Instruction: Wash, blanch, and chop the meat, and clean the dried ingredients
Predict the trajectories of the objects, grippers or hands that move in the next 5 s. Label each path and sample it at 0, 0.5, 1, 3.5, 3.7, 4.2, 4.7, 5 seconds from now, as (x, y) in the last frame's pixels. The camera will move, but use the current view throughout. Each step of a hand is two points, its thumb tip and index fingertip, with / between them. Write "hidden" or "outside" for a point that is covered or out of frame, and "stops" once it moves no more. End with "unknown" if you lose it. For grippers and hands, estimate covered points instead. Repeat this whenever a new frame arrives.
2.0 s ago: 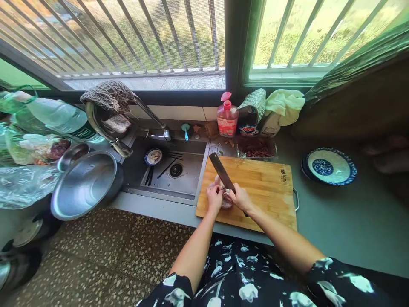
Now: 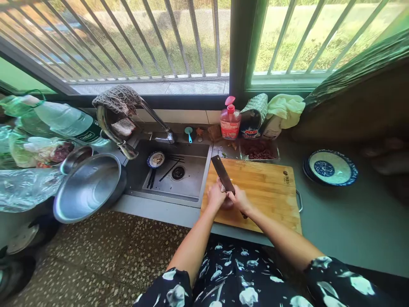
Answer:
cleaver with dark handle: (226, 178) (229, 185) (225, 185) (227, 183) (222, 174) (217, 175) (218, 174) (222, 172)
piece of raw meat: (226, 200) (225, 199) (225, 199) (222, 197) stops
left hand: (226, 192)/(223, 188) (223, 188)/(221, 190) (222, 188)/(222, 187) (223, 188)/(221, 188) (222, 189)/(220, 189) (219, 190)/(217, 188) stops
right hand: (230, 192)/(229, 188) (234, 201)/(233, 196) (232, 201)/(231, 191) (230, 198)/(232, 188) (227, 191)/(228, 181) (222, 186)/(221, 182) (222, 187)/(222, 184) (225, 186)/(224, 182)

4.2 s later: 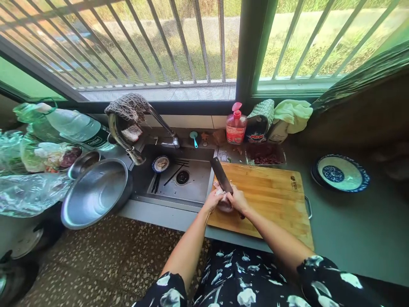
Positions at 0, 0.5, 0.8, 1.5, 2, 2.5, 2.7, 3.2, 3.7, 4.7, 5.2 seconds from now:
cleaver with dark handle: (224, 180) (225, 179) (228, 177) (228, 179) (224, 180) (218, 176) (219, 178) (216, 174) (223, 176) (199, 179) (220, 187)
piece of raw meat: (224, 202) (227, 201) (227, 201) (224, 199) (222, 198) (219, 196) (219, 197) (216, 196) (222, 195) (219, 190) (223, 199)
left hand: (226, 196)/(224, 193) (223, 193)/(224, 189) (226, 192)/(223, 194) (224, 193)/(220, 194) (220, 191)/(216, 191) (216, 190)/(213, 191) (217, 192)/(215, 191) (213, 193)/(212, 193) (219, 197)/(219, 193) (215, 197)/(214, 196) (223, 204)/(223, 201)
right hand: (229, 192)/(227, 187) (229, 193)/(229, 189) (232, 192)/(231, 188) (230, 194)/(230, 189) (226, 192)/(227, 189) (223, 188)/(223, 183) (223, 188)/(224, 184) (220, 185)/(221, 182) (230, 188)/(230, 188) (210, 188)/(213, 187) (228, 198)/(228, 194)

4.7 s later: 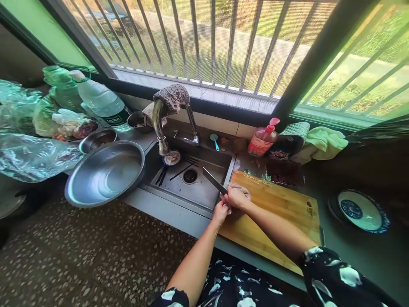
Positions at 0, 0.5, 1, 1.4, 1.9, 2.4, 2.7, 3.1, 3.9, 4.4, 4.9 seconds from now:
cleaver with dark handle: (217, 183) (237, 196) (222, 193) (223, 192) (220, 185) (241, 196) (249, 191) (273, 186) (285, 220) (299, 222) (298, 218)
piece of raw meat: (235, 200) (240, 210) (236, 208) (234, 207) (233, 207) (242, 208) (243, 203) (258, 208) (266, 217) (269, 215) (272, 223)
left hand: (230, 206)/(229, 205) (240, 215)/(239, 211) unknown
right hand: (228, 195)/(229, 194) (246, 210)/(245, 206) (234, 205)/(233, 200) (234, 204)/(234, 201) (229, 195)/(228, 194) (251, 208)/(250, 207) (262, 201)/(263, 202) (285, 204)/(284, 204) (292, 240)/(291, 240) (308, 243)/(307, 247) (312, 238)/(311, 242)

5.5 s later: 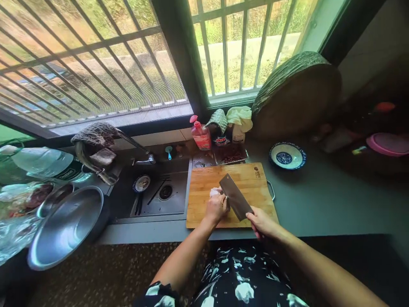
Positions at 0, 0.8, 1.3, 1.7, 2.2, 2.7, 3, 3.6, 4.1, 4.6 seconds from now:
cleaver with dark handle: (238, 200) (251, 179) (234, 204) (244, 210) (253, 209) (254, 205) (239, 200) (238, 189) (237, 180) (236, 179)
piece of raw meat: (219, 198) (234, 183) (231, 197) (239, 203) (236, 203) (235, 200) (234, 203) (235, 199) (232, 198) (229, 200)
left hand: (225, 200)/(227, 201) (228, 179)/(229, 179) (229, 213)/(232, 214) (234, 215)/(235, 215) (229, 209)/(229, 196) (226, 198)/(226, 195) (227, 200)/(225, 198) (230, 195)/(233, 192) (229, 194)/(231, 193) (225, 197)/(228, 194)
right hand: (246, 213)/(245, 215) (256, 196)/(256, 199) (242, 222)/(243, 224) (247, 233)/(247, 235) (251, 230)/(249, 233) (248, 223)/(246, 228) (237, 216)/(238, 217) (238, 204)/(237, 205) (236, 197)/(237, 198) (235, 193)/(236, 195)

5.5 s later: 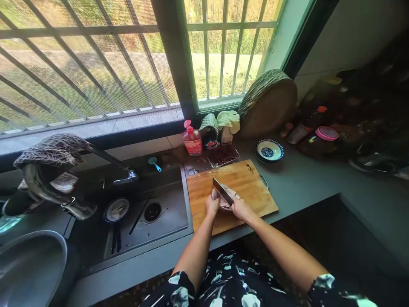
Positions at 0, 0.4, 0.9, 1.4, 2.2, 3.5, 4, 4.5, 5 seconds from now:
cleaver with dark handle: (224, 193) (219, 189) (221, 184) (229, 202) (222, 197) (224, 192) (237, 214) (226, 207) (223, 203)
smaller piece of raw meat: hidden hidden hidden hidden hidden hidden (213, 216) (208, 213) (198, 206)
left hand: (219, 199)/(218, 198) (219, 200)/(218, 198) (217, 202)/(215, 201) (218, 203)/(216, 203) (222, 209)/(219, 205) unknown
right hand: (234, 205)/(233, 203) (227, 202)/(228, 200) (228, 193)/(226, 194) (241, 214)/(241, 214) (232, 208)/(233, 208) (234, 204)/(235, 202) (250, 226)/(252, 226) (239, 217)/(241, 217) (233, 212)/(234, 211)

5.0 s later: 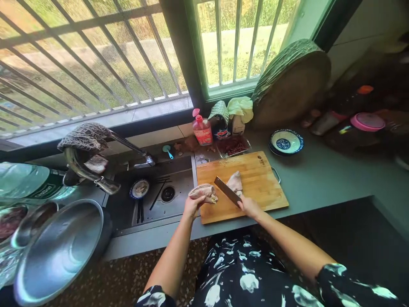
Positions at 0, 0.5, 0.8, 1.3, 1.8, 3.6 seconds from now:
cleaver with dark handle: (229, 192) (255, 182) (261, 181) (260, 174) (258, 170) hidden
piece of raw meat: (235, 184) (235, 184) (235, 184) (246, 180) (243, 182) (42, 255)
smaller piece of raw meat: (204, 193) (211, 171) (210, 172) (210, 172) (210, 172) hidden
left hand: (206, 197)/(203, 189) (208, 176)/(203, 173) (225, 183)/(219, 182) (242, 185)/(238, 181) (237, 181)/(236, 178) (69, 245)/(72, 247)
right hand: (238, 202)/(240, 201) (262, 197)/(263, 198) (267, 195)/(268, 197) (267, 187)/(271, 185) (259, 181)/(260, 179) (77, 239)/(86, 228)

